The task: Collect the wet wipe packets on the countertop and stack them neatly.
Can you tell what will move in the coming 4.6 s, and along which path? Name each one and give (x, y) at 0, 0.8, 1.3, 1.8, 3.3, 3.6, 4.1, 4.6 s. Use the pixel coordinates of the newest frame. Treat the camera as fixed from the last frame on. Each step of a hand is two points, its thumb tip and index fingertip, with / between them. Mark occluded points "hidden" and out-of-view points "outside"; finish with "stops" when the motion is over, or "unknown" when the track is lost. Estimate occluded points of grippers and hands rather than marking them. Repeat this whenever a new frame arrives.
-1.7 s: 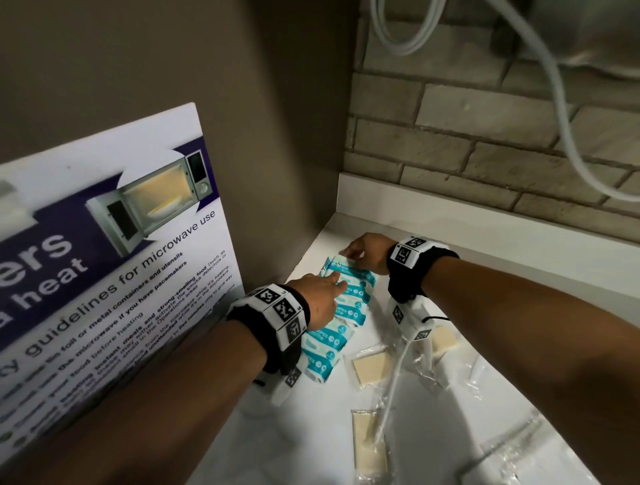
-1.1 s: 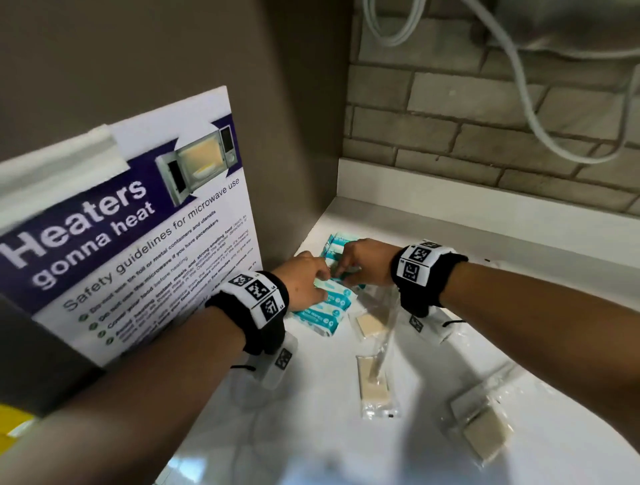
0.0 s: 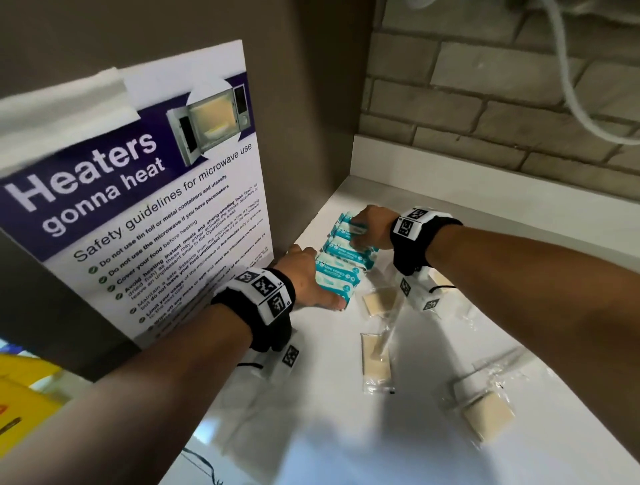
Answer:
teal wet wipe packet: (337, 272) (343, 272) (351, 272) (351, 270) (334, 274) stops
left hand: (346, 306)/(322, 274) (361, 286)/(331, 245) (364, 277)/(356, 246) (365, 275)/(355, 245) (330, 287)/(311, 265) (327, 285)/(308, 261) (330, 284)/(310, 258) (380, 363)/(373, 316)
right hand: (354, 244)/(360, 242) (355, 235)/(361, 239) (360, 239)/(354, 224) (360, 239)/(354, 223) (338, 265)/(334, 246) (339, 265)/(335, 247) (339, 267)/(338, 252) (387, 317)/(375, 296)

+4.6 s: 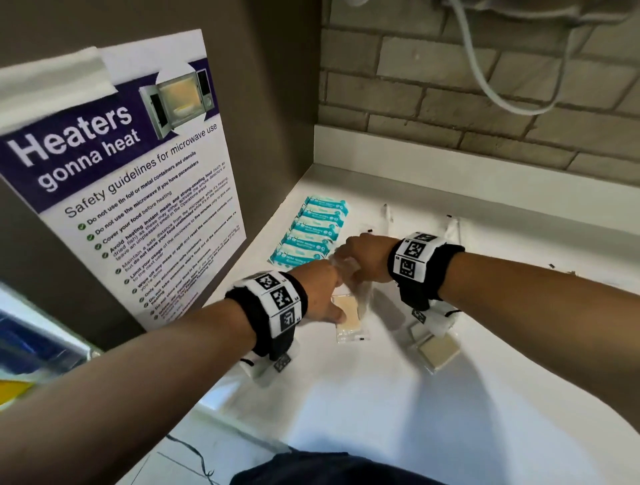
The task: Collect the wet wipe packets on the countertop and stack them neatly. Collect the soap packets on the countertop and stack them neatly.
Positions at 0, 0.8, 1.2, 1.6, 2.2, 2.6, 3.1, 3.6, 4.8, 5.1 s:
cream soap in clear wrapper: (347, 312) (357, 267) (397, 269) (420, 280) (443, 286) (458, 263) (425, 209) (398, 193) (513, 291) (589, 364)
cream soap in clear wrapper: (350, 274) (389, 240) (455, 340) (448, 357) (472, 287) hidden hidden hidden hidden hidden
cream soap in clear wrapper: (439, 349) (439, 349) (439, 349) (435, 360) (462, 288) hidden hidden hidden hidden hidden
cream soap in clear wrapper: (461, 265) (461, 265) (461, 265) (461, 265) (461, 265) (461, 265) (436, 259) (409, 252) (522, 287) hidden
left hand: (348, 316)/(340, 280) (356, 275)/(371, 242) (388, 262)/(394, 253) (414, 281)/(416, 268) (434, 278)/(442, 264) (448, 265)/(448, 240) (412, 212)/(405, 190) (385, 196)/(383, 178) (492, 273)/(526, 266) (616, 338)/(615, 352)
right hand: (353, 280)/(342, 264) (390, 250)/(395, 225) (449, 331)/(442, 320) (444, 354)/(429, 336) (468, 287)/(476, 273) (463, 251)/(459, 244) (464, 292)/(474, 273) (420, 256)/(411, 244) (530, 299)/(544, 277) (589, 379)/(602, 347)

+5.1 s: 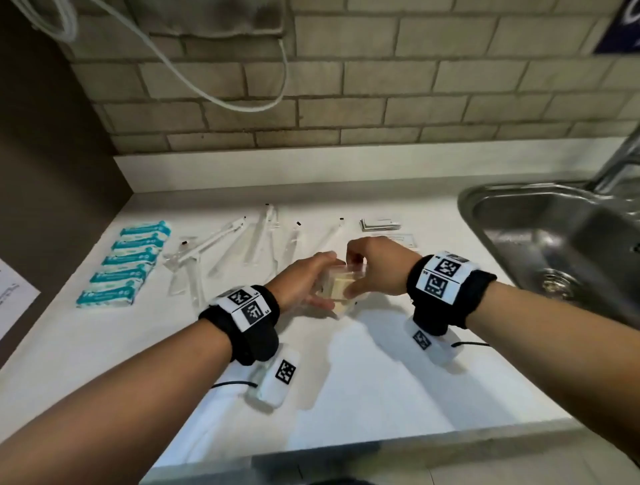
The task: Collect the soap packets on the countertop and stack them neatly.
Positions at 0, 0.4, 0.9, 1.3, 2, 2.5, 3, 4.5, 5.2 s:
cream soap in clear wrapper: (339, 284) (361, 298) (349, 307) (338, 318) (339, 314) (338, 314) (345, 304) (378, 201) (379, 201)
left hand: (340, 259)/(351, 269) (354, 303)/(354, 278) (344, 314)/(340, 295) (331, 330)/(329, 307) (330, 327)/(324, 310) (330, 321)/(328, 303) (329, 311)/(327, 299) (371, 198)/(360, 194) (375, 212)/(370, 193)
right hand: (346, 295)/(351, 269) (366, 324)/(361, 274) (360, 328)/(353, 292) (347, 328)/(339, 310) (342, 336)/(340, 308) (343, 333)/(338, 306) (351, 321)/(345, 301) (389, 204)/(385, 204) (390, 212)/(377, 197)

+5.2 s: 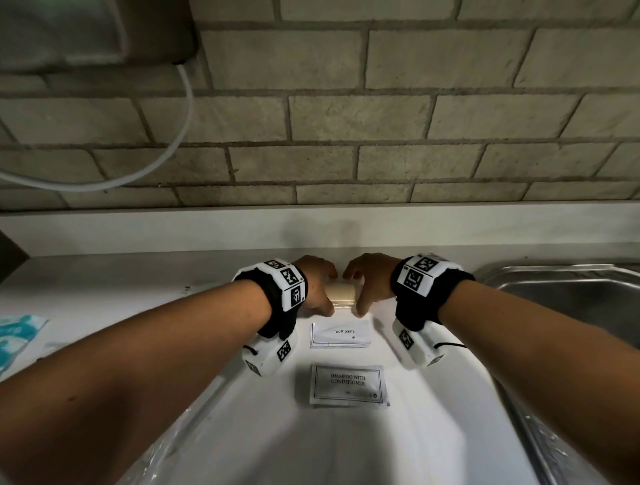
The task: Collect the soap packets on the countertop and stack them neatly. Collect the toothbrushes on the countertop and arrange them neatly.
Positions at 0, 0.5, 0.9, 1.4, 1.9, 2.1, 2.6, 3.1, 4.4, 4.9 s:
wrapped white toothbrush: hidden hidden hidden hidden hidden (234, 368) (217, 396) (222, 401) (165, 407) (165, 407)
wrapped white toothbrush: (134, 462) (134, 462) (134, 462) (134, 462) (134, 462) (127, 455) (144, 436) (177, 417) (78, 450) (78, 450)
bunch of wrapped white toothbrushes: (70, 362) (70, 362) (70, 362) (70, 362) (70, 362) (70, 362) (70, 362) (70, 362) (79, 352) (66, 318)
left hand: (335, 311)/(335, 274) (327, 313)/(331, 285) (325, 313)/(332, 283) (322, 310)/(330, 265) (190, 352)/(197, 327) (168, 454)/(193, 396) (186, 412)/(206, 369) (206, 435)/(224, 388) (67, 369)/(77, 327) (55, 331)/(75, 313)
right hand: (357, 314)/(344, 281) (353, 310)/(346, 289) (351, 313)/(349, 293) (348, 313)/(339, 269) (208, 389)/(208, 343) (193, 407)/(203, 390) (221, 429)/(232, 410) (233, 459)/(242, 418) (99, 386)/(139, 348) (155, 359)/(167, 350)

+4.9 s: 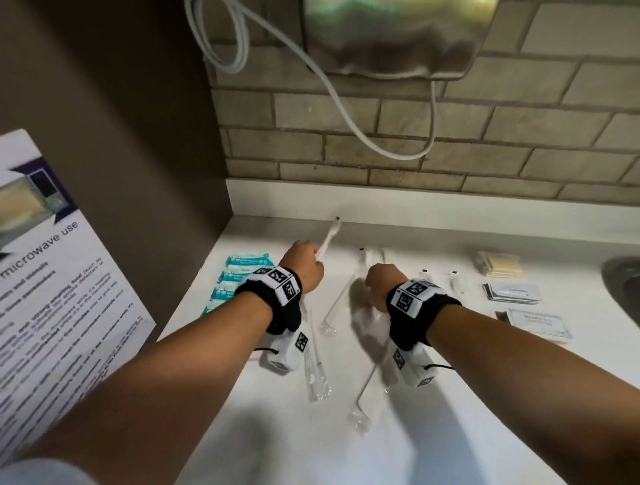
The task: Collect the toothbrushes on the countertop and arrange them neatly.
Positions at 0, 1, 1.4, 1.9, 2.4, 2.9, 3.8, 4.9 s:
bunch of wrapped white toothbrushes: (319, 254) (278, 263) (278, 273) (303, 277) (307, 276) (301, 271) (291, 275) (395, 302)
wrapped white toothbrush: (361, 272) (302, 324) (315, 278) (316, 288) (319, 282) (314, 275) (305, 278) hidden
wrapped white comb: (372, 393) hidden hidden (368, 391) (353, 325) (359, 312) (322, 339) hidden
left hand: (316, 262)/(317, 253) (282, 271)/(271, 252) (285, 271)/(279, 261) (323, 280)/(306, 256) (326, 280)/(308, 255) (321, 272)/(304, 251) (310, 273)/(293, 251) (400, 307)/(389, 296)
right hand: (375, 293)/(374, 290) (297, 364)/(320, 352) (318, 312)/(326, 300) (353, 378)/(381, 351) (342, 343)/(353, 337) (348, 316)/(371, 307) (309, 322)/(317, 287) (425, 323)/(427, 316)

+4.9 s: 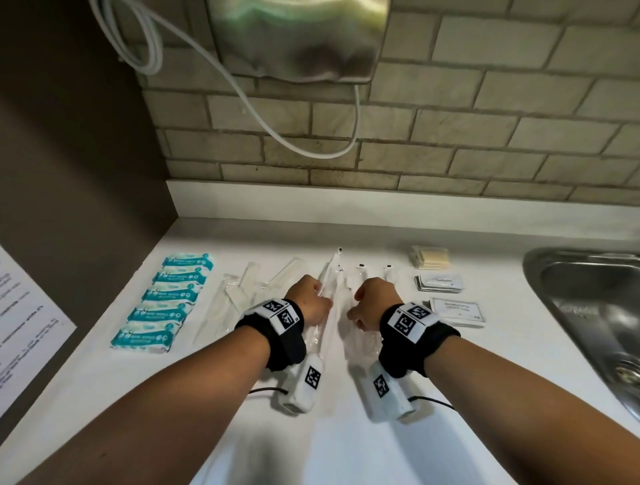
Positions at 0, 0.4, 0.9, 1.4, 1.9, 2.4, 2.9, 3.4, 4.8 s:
wrapped white toothbrush: (389, 276) (389, 276) (389, 276) (389, 276) (389, 276) (401, 301) (402, 299) (404, 293) (403, 292)
wrapped white toothbrush: (362, 275) (362, 275) (362, 275) (362, 275) (362, 275) (368, 293) (383, 297) (384, 296) (381, 289)
bunch of wrapped white toothbrushes: (324, 295) (330, 297) (308, 304) (306, 313) (314, 310) (316, 292) stops
left hand: (330, 300)/(322, 290) (335, 294)/(324, 292) (312, 288)/(306, 287) (303, 304)/(303, 296) (328, 302)/(322, 291) (396, 351)/(377, 316) (407, 357)/(393, 324) (405, 349)/(392, 304) (360, 349)/(351, 316)
right hand: (352, 314)/(355, 308) (353, 309)/(361, 299) (333, 344)/(334, 316) (333, 342)/(337, 317) (356, 313)/(352, 291) (408, 343)/(397, 323) (411, 337)/(401, 315) (406, 338)/(399, 307) (368, 345)/(371, 312)

